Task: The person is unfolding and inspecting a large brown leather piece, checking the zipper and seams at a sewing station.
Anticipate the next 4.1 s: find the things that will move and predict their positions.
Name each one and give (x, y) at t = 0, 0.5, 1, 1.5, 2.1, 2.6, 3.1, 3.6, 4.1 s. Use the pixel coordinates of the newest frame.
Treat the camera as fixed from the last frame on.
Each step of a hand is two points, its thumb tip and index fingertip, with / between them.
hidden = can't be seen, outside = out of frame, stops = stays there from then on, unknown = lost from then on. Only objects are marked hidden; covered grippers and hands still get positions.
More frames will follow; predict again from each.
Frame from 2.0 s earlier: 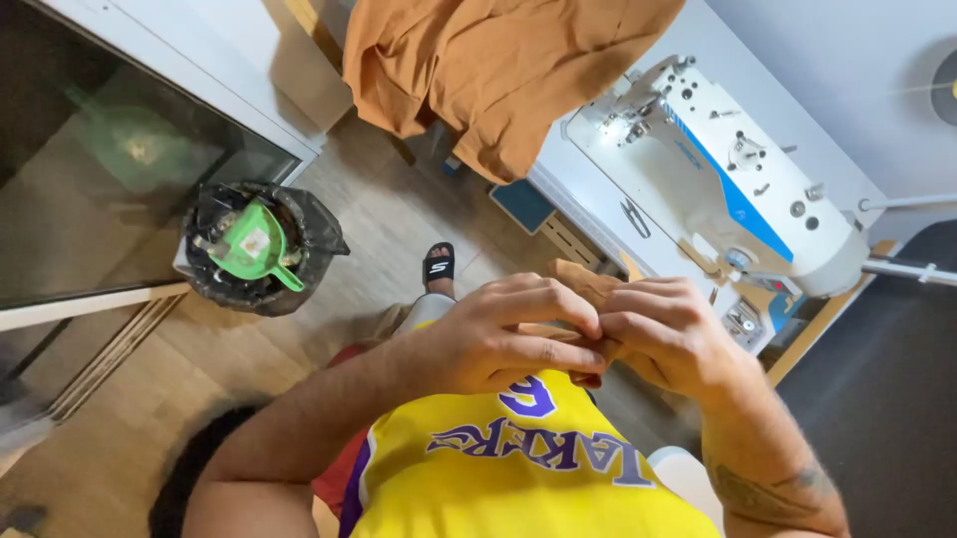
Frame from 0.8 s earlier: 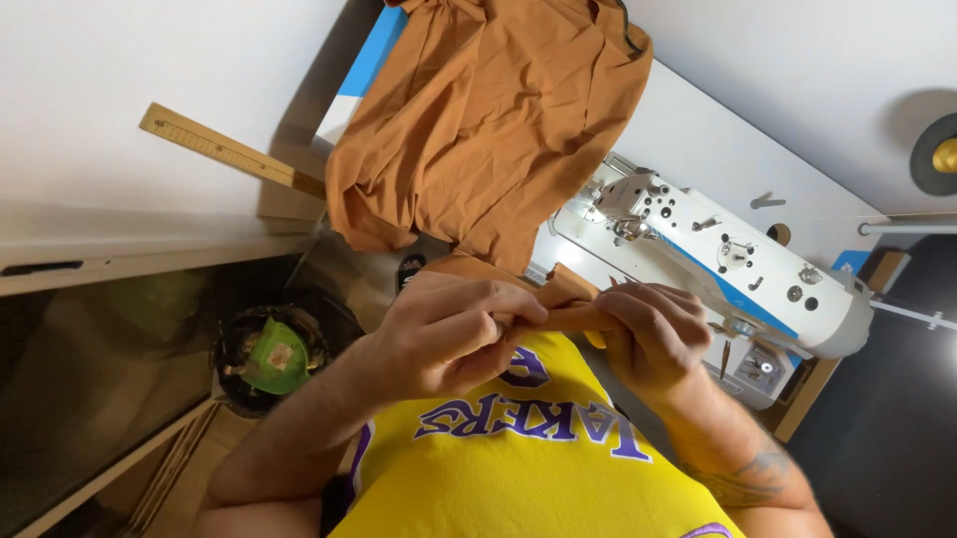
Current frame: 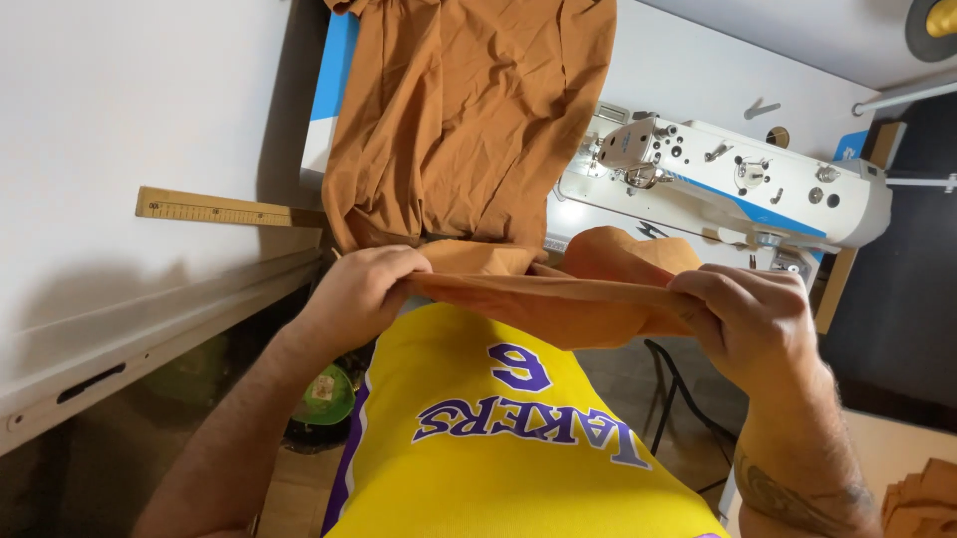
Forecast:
plain brown fabric panel: (553, 300) (565, 318) (472, 132) (450, 73) (446, 109) (443, 143) (439, 150) (436, 164) (435, 169)
brown fabric piece with black zipper: (464, 112) (464, 112) (464, 112) (464, 112) outside (462, 34) (457, 49) (467, 79) (469, 90)
left hand: (415, 278)/(425, 279) (354, 286)/(347, 282) outside outside (436, 130)/(434, 81) (413, 199)/(422, 152) (405, 213)/(416, 172) (391, 215)/(405, 191) (394, 206)/(406, 193)
right hand: (674, 291)/(680, 286) (743, 291)/(726, 288) (624, 33)/(644, 45) outside (479, 198)/(490, 157) (476, 248)/(483, 216) (471, 240)/(493, 240) (510, 177)/(528, 149) (522, 146)/(535, 126)

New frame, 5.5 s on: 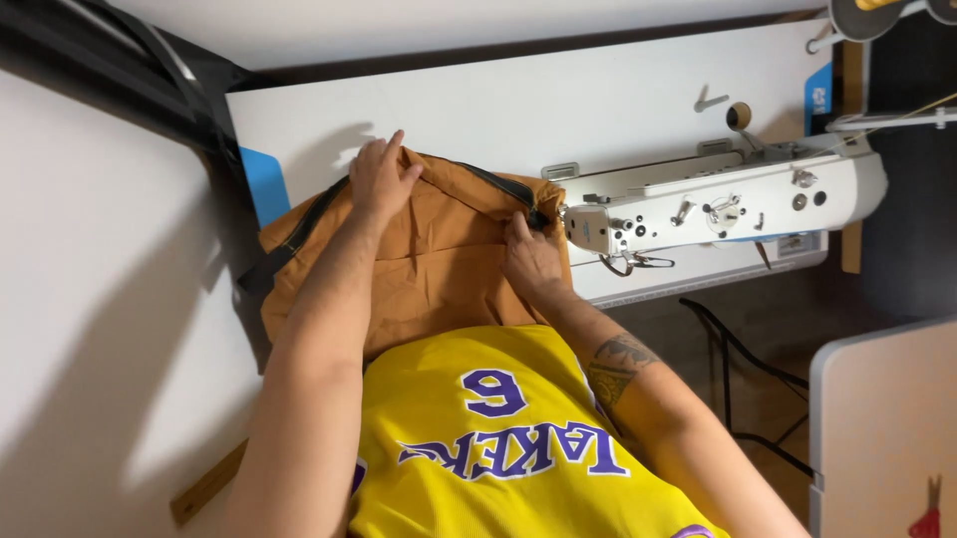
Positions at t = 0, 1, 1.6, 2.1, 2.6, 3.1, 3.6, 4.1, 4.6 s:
plain brown fabric panel: (437, 290) (429, 286) (434, 312) (442, 364) (453, 364) (450, 337) (427, 267) (420, 270) (431, 334)
brown fabric piece with black zipper: (441, 214) (420, 222) (420, 222) (414, 259) (421, 301) (428, 297) (399, 177) (352, 153) (352, 153)
left hand: (420, 167)/(400, 134) (384, 274)/(371, 255) (363, 314)/(356, 319) (353, 380)/(344, 399) (380, 374)/(368, 369) (399, 332)/(392, 301) (362, 226)/(358, 185) (363, 259)/(345, 224) (275, 375)/(276, 352)
right hand: (507, 260)/(514, 226) (490, 272)/(488, 247) (505, 287)/(506, 279) (551, 338)/(548, 332) (580, 335)/(567, 329) (530, 327)/(526, 320) (489, 208)/(487, 201) (543, 255)/(529, 241) (622, 302)/(592, 289)

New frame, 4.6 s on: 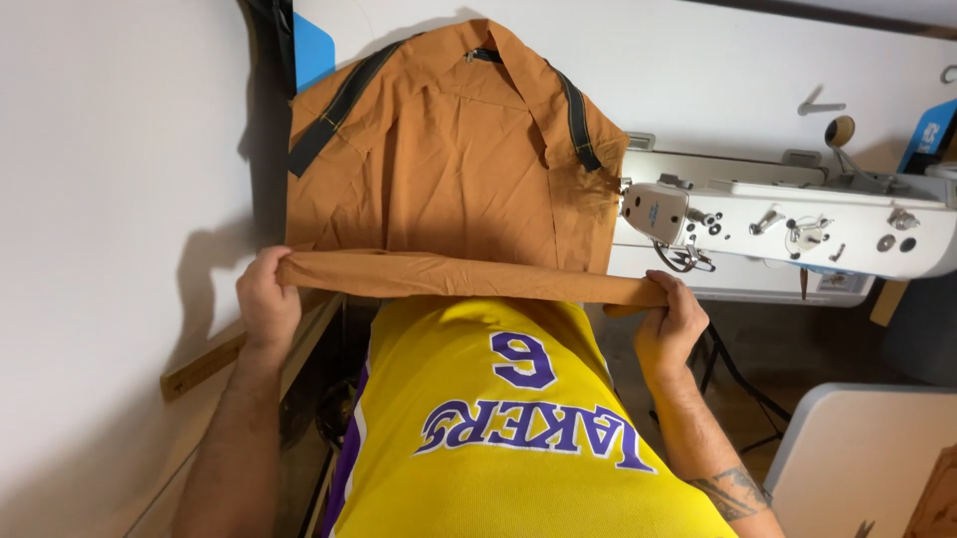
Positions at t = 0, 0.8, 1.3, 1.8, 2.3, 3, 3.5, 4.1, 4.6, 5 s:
plain brown fabric panel: (467, 278) (447, 166) (445, 191) (445, 181) (445, 181) (445, 181) (445, 181) (445, 181) (449, 184) (442, 213)
brown fabric piece with black zipper: (461, 149) (461, 149) (461, 149) (468, 91) (453, 90) (452, 91) (458, 91) (454, 93) (452, 119) (452, 119)
left hand: (282, 276)/(288, 252) (285, 71)/(276, 75) (366, 209)/(356, 197) (443, 106)/(436, 81) (399, 21)/(410, 23) (422, 18)/(419, 26) (404, 28)/(401, 34) (410, 14)/(412, 11) (359, 221)/(332, 137) (341, 249)/(339, 256)
right hand: (677, 296)/(650, 274) (613, 133)/(598, 131) (531, 178)/(533, 171) (548, 57)/(545, 59) (517, 58)/(508, 37) (490, 46)/(495, 24) (555, 54)/(534, 46) (536, 42)/(538, 36) (541, 222)/(538, 173) (536, 265)/(551, 273)

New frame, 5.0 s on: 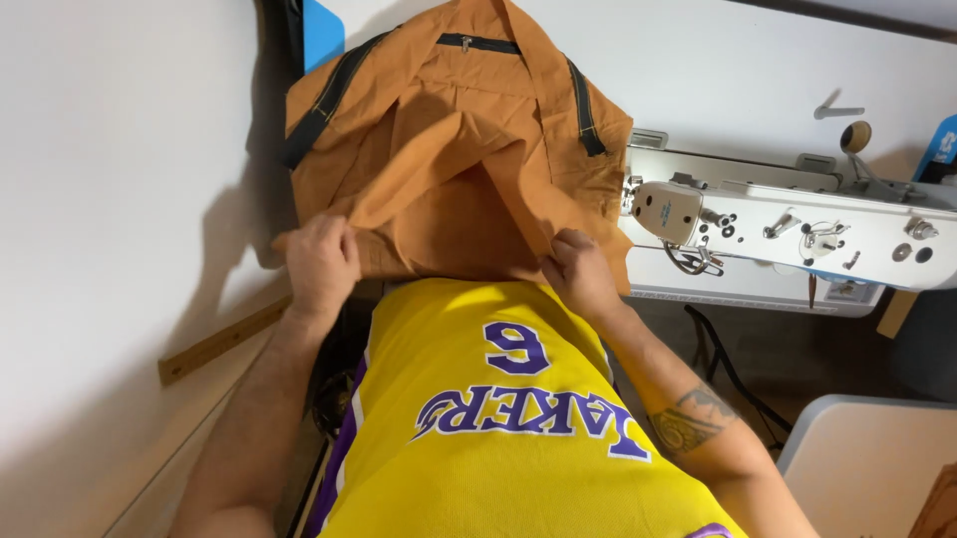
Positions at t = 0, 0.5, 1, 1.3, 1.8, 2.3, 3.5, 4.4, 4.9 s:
plain brown fabric panel: (452, 202) (473, 283) (487, 303) (476, 267) (481, 321) (486, 236) (438, 207) (470, 195) (458, 204)
brown fabric piece with black zipper: (471, 90) (471, 90) (459, 166) (471, 113) (487, 96) (480, 108) (496, 87) stops
left hand: (345, 232)/(343, 239) (489, 308)/(480, 314) (436, 279)/(435, 234) (444, 205)/(453, 164) (449, 127)/(474, 73) (461, 193)/(461, 145) (182, 81)/(190, 105) (450, 146)/(468, 133) (410, 149)/(396, 153)
right hand: (542, 261)/(557, 270) (474, 326)/(471, 323) (503, 313)/(502, 305) (500, 278)/(501, 275) (521, 336)/(523, 338) (501, 247)/(513, 232) (669, 249)/(680, 262) (599, 303)/(602, 303) (594, 234)/(596, 232)

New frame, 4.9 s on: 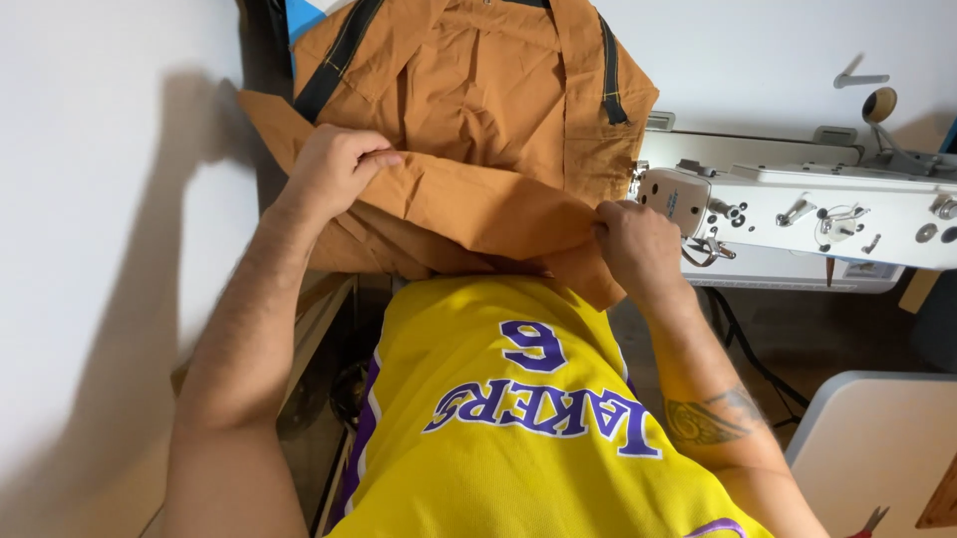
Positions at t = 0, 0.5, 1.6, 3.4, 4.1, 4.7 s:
plain brown fabric panel: (456, 212) (448, 198) (465, 150) (459, 179) (459, 200) (460, 177)
brown fabric piece with black zipper: (476, 97) (476, 97) outside (489, 48) (476, 78) (477, 69)
left hand: (404, 156)/(390, 162) (425, 154)/(423, 161) outside (504, 7)/outside (460, 110)/(462, 105) (460, 52)/(461, 15)
right hand: (601, 229)/(603, 227) (470, 163)/(468, 159) (540, 49)/(539, 53) (499, 135)/(495, 144) (497, 154)/(495, 149) (507, 112)/(521, 123)

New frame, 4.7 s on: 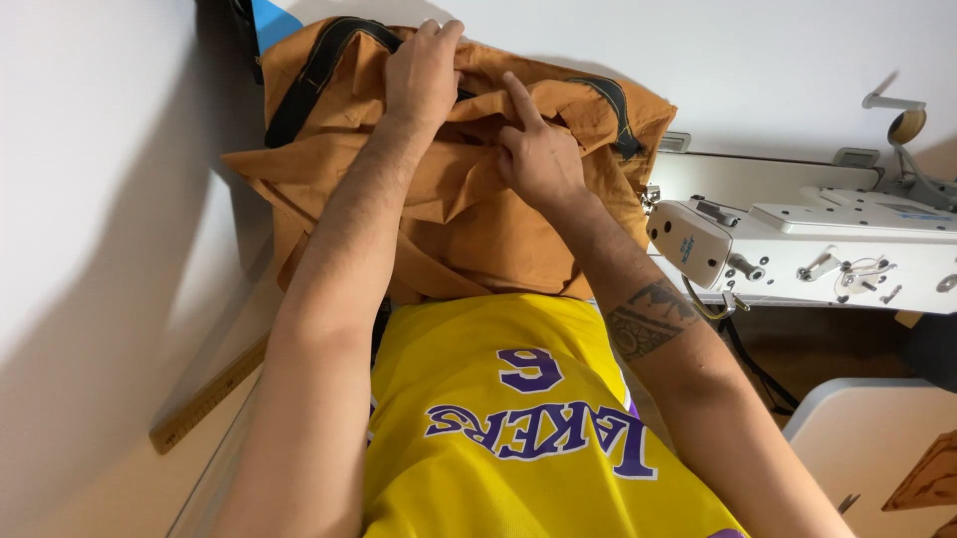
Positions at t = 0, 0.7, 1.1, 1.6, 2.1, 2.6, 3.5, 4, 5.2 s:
plain brown fabric panel: (456, 217) (446, 218) (451, 220) (454, 220) (448, 219) (452, 221) (442, 202) (457, 203) (454, 201)
brown fabric piece with black zipper: (476, 99) (472, 100) (468, 100) (473, 98) (467, 87) (462, 88) (455, 78) (468, 73) (473, 76)
left hand: (455, 71)/(456, 31) (431, 67)/(442, 57) (457, 132)/(456, 137) (445, 98)/(453, 114) (440, 126)/(455, 127) (453, 148)/(451, 147) (390, 109)/(411, 85) (479, 101)/(454, 72) (457, 86)/(460, 100)
right hand: (508, 147)/(524, 159) (510, 161)/(514, 173) (510, 167)/(511, 164) (505, 161)/(513, 167) (481, 134)/(481, 134) (493, 109)/(494, 112) (501, 98)/(503, 105) (504, 96)/(504, 105) (504, 105)/(499, 106)

